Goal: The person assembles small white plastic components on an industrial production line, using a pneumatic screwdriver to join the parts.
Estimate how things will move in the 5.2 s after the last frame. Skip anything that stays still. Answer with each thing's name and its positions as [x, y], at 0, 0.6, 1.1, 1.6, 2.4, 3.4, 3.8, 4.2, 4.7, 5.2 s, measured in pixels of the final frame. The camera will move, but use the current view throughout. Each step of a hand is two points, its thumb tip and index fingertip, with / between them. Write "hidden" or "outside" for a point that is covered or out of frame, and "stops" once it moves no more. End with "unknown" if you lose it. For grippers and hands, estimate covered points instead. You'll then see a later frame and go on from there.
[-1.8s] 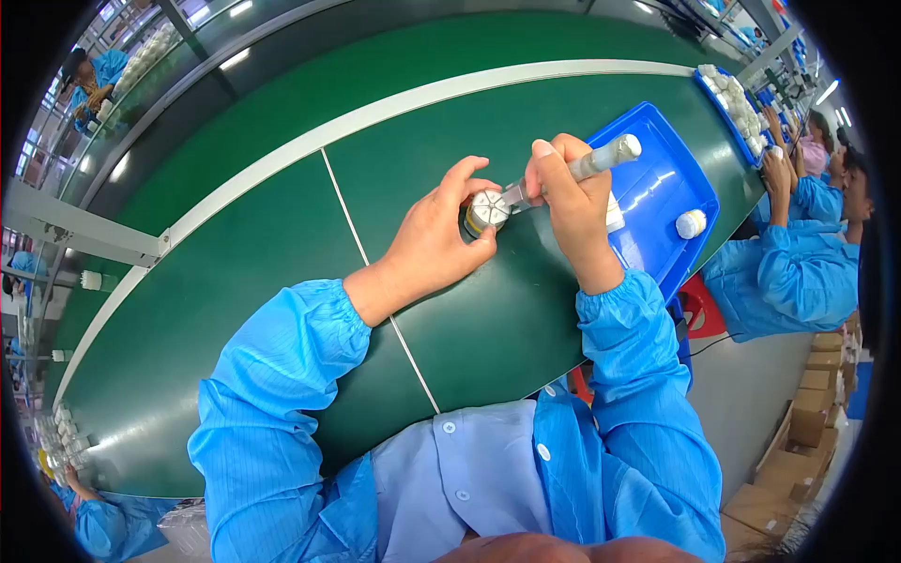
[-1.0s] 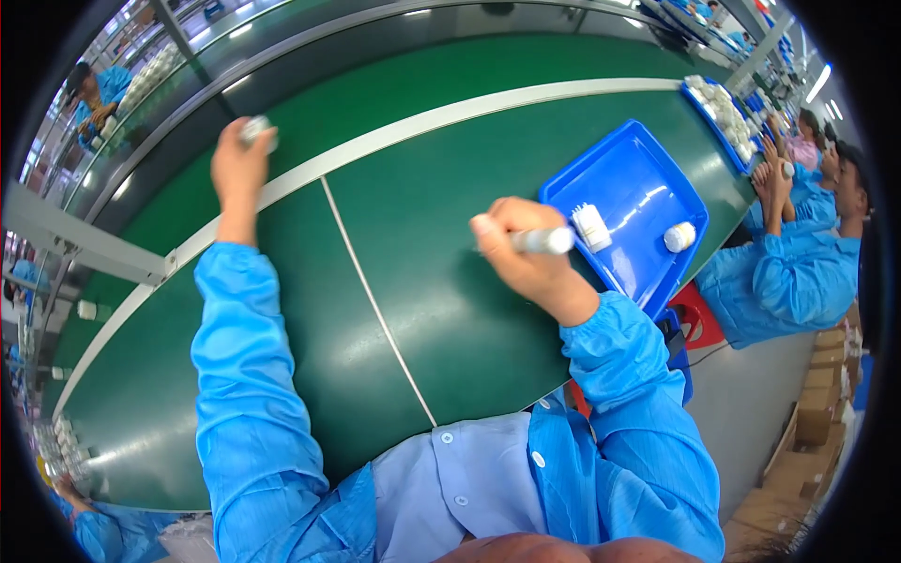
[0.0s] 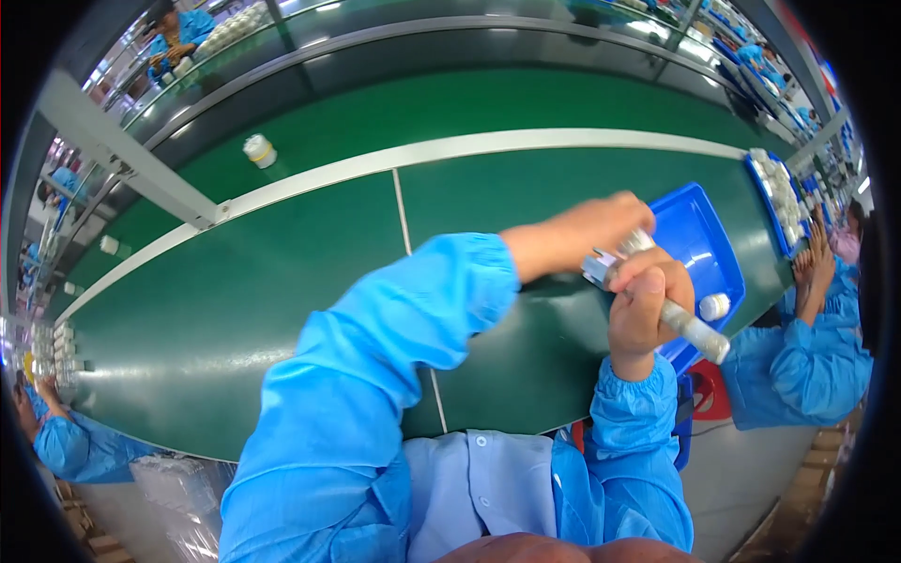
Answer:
gray metal hand tool with taped handle: [659, 305] [622, 246] [621, 236] [618, 234] [617, 232] [630, 234] [617, 232] [637, 239] [587, 251] [656, 341]
white cylindrical plastic component: [636, 243] [544, 246] [548, 248] [551, 247] [548, 250] [543, 250] [542, 246] [531, 221] [310, 119] [324, 135]
left hand: [637, 260]/[645, 229] [550, 279]/[541, 233] [552, 269]/[548, 228] [549, 267]/[555, 225] [546, 269]/[555, 213] [543, 271]/[544, 207] [538, 266]/[550, 211] [526, 245]/[539, 206] [320, 117]/[293, 106] [693, 307]/[699, 284]
right hand: [649, 270]/[633, 282] [593, 209]/[593, 248] [595, 206]/[596, 243] [590, 202]/[593, 240] [592, 201]/[593, 238] [612, 200]/[608, 236] [595, 201]/[596, 237] [624, 200]/[616, 238] [552, 220]/[566, 250] [629, 277]/[646, 299]

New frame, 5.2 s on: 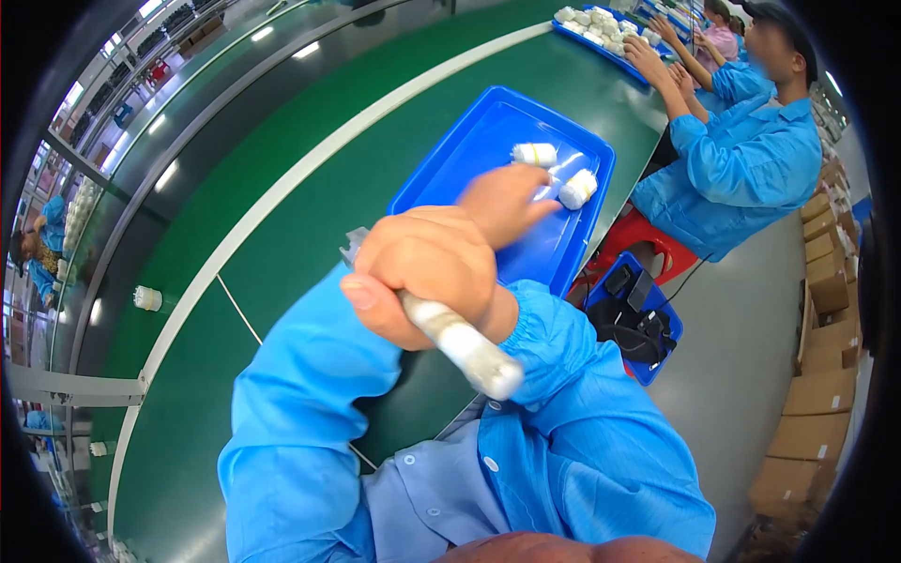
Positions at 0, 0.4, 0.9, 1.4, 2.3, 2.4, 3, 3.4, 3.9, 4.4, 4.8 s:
gray metal hand tool with taped handle: [429, 315] [476, 279] [376, 225] [366, 237] [377, 224] [372, 229] [368, 232] [372, 236] [367, 235] [361, 227] [364, 248]
white cylindrical plastic component: [577, 189] [577, 189] [316, 296] [314, 297] [302, 300] [300, 304] [292, 309] [288, 308] [286, 313] [275, 313] [154, 268]
left hand: [553, 209]/[548, 182] [550, 192]/[543, 168] [349, 309]/[327, 266] [359, 303]/[329, 263] [353, 300]/[327, 256] [353, 300]/[323, 253] [350, 304]/[319, 252] [353, 302]/[317, 245] [344, 299]/[315, 242] [345, 302]/[321, 244] [178, 242]/[161, 233]
right hand: [343, 281]/[389, 282] [421, 241]/[427, 256] [329, 211]/[358, 240] [323, 232]/[349, 258] [339, 208]/[363, 238] [334, 216]/[360, 244] [329, 222]/[356, 249] [327, 227]/[356, 254] [329, 229]/[356, 254] [324, 223]/[352, 246] [318, 249]/[349, 268]

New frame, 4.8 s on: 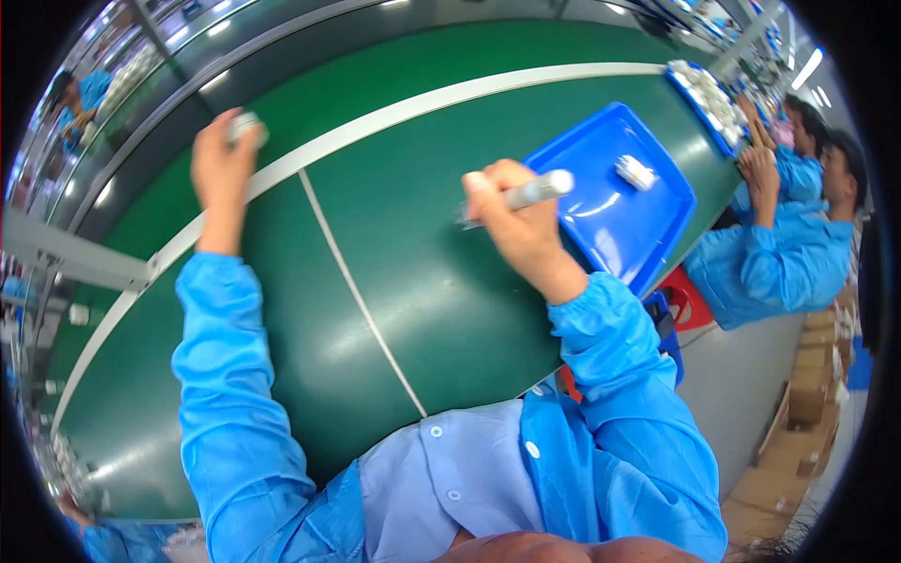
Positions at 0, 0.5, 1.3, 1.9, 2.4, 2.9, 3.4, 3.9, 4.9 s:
gray metal hand tool with taped handle: [515, 197] [533, 235] [610, 225] [530, 198] [518, 198] [525, 196] [542, 192] [541, 194] [527, 192]
white cylindrical plastic component: [248, 131] [55, 332] stops
white cylindrical plastic component: [635, 173] [635, 173] [556, 146] [439, 240] [441, 236] [444, 234] [446, 234] [446, 232] [443, 239]
left hand: [254, 127]/[236, 112] [325, 110]/[320, 81] [559, 167]/[565, 135] [463, 262]/[450, 220] [473, 266]/[436, 224] [459, 251]/[451, 212] [460, 252]/[453, 199] [454, 247]/[444, 189] [458, 255]/[452, 187]
right hand: [466, 180]/[487, 211] [471, 201]/[505, 223] [581, 185]/[574, 205] [488, 168]/[502, 207] [471, 177]/[496, 214] [486, 168]/[502, 205] [502, 161]/[517, 201] [500, 167]/[513, 203] [487, 171]/[505, 206]

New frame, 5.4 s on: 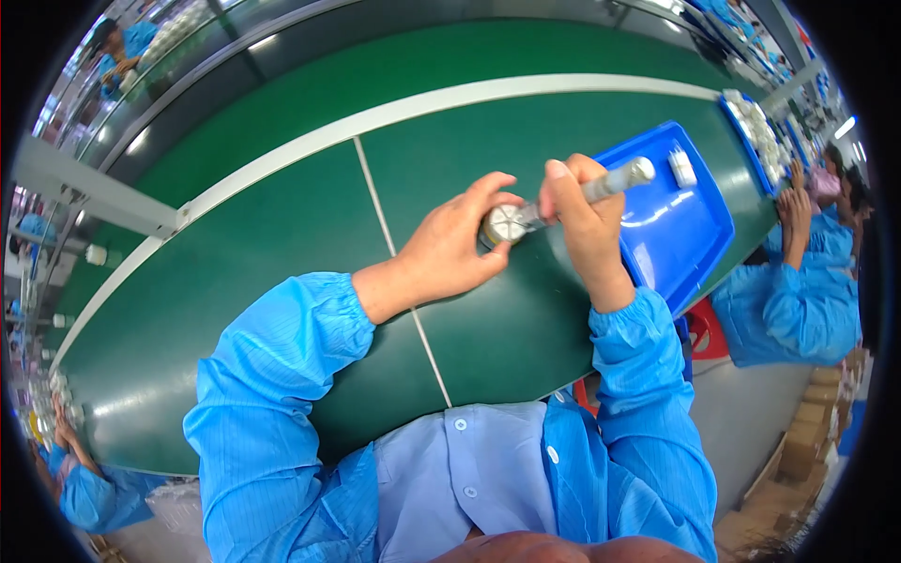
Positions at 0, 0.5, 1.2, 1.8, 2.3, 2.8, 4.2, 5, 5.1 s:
gray metal hand tool with taped handle: [586, 191] [600, 212] [685, 280] [653, 145] [592, 201] [580, 193] [590, 194] stops
white cylindrical plastic component: [503, 225] [272, 88] [89, 267] stops
white cylindrical plastic component: [683, 169] [683, 169] [619, 136] [551, 110] [499, 219] stops
left hand: [504, 246]/[512, 178] [304, 94]/[290, 73] [691, 187]/[706, 179] [527, 135]/[529, 102] [513, 244]/[507, 199] [517, 243]/[497, 200] [517, 245]/[515, 183] stops
right hand: [557, 164]/[565, 202] [570, 178]/[568, 210] [666, 233]/[648, 248] [642, 108]/[630, 140] [547, 167]/[562, 206] [539, 163]/[554, 205] [556, 164]/[568, 202] unknown

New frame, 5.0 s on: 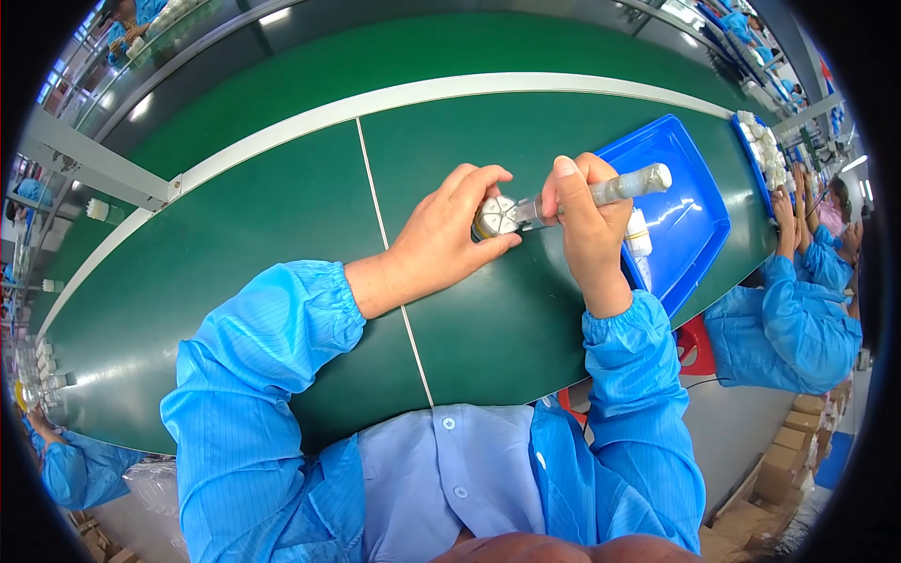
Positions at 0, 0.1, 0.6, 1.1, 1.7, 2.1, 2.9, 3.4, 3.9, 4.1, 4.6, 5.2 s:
gray metal hand tool with taped handle: [595, 195] [596, 195] [606, 191] [605, 187] [575, 226] [546, 289] [611, 201] [604, 182] [615, 183] [604, 178] [616, 177] [622, 183]
white cylindrical plastic component: [496, 218] [497, 218] [496, 212] [489, 200] [252, 89] [59, 246] stops
white cylindrical plastic component: [638, 232] [638, 232] [638, 232] [638, 232] [638, 232] [638, 232] [489, 198] [513, 194] [510, 195] [511, 194] [512, 199] [514, 206]
left hand: [503, 241]/[507, 177] [505, 242]/[509, 178] [500, 236]/[502, 171] [486, 218]/[500, 177] [268, 85]/[238, 79] [551, 169]/[578, 154] [494, 223]/[495, 180] [527, 223]/[518, 177] [511, 220]/[520, 172] [514, 219]/[524, 173] [516, 222]/[523, 167] [519, 227]/[521, 175]

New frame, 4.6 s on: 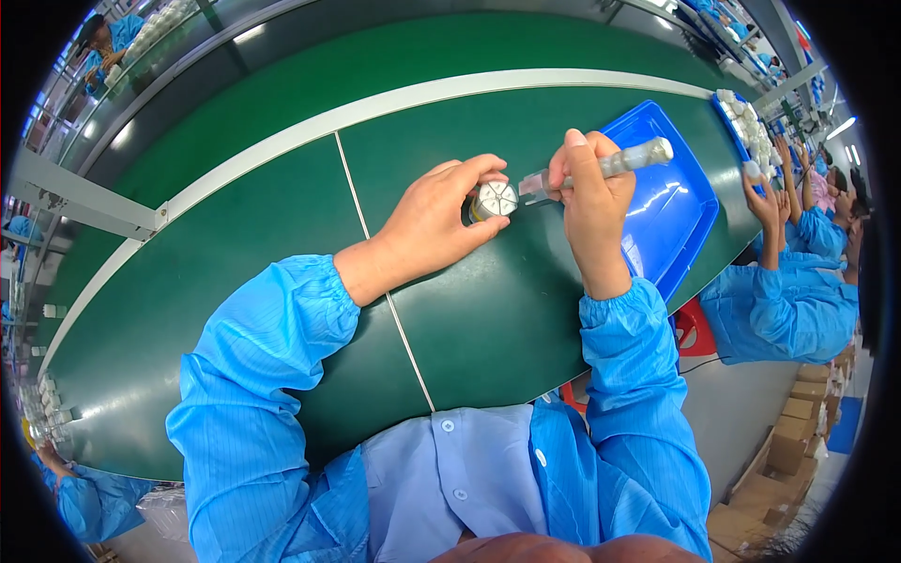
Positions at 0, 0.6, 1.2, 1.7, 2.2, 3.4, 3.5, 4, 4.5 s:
gray metal hand tool with taped handle: [595, 169] [602, 175] [588, 176] [578, 174] [584, 171] [508, 267] [523, 274] [612, 259] [591, 188]
white cylindrical plastic component: [493, 201] [495, 208] [495, 206] [492, 205] [495, 205] [250, 103] stops
white cylindrical plastic component: hidden [617, 199] [617, 199] [617, 199] [617, 199] [617, 199] [617, 199] [620, 169] [491, 194]
left hand: [500, 223]/[503, 167] [503, 228]/[501, 175] [502, 223]/[493, 154] [496, 226]/[498, 151] [489, 229]/[499, 158] [381, 87]/[378, 54] [501, 145]/[517, 113] [594, 184]/[609, 157] [497, 225]/[489, 181]
right hand: [573, 133]/[572, 171] [572, 138]/[571, 178] [555, 143]/[560, 183] [543, 145]/[552, 184] [550, 142]/[556, 182] [458, 228]/[495, 249] [465, 233]/[499, 252] [583, 211]/[579, 230] [547, 153]/[559, 191]

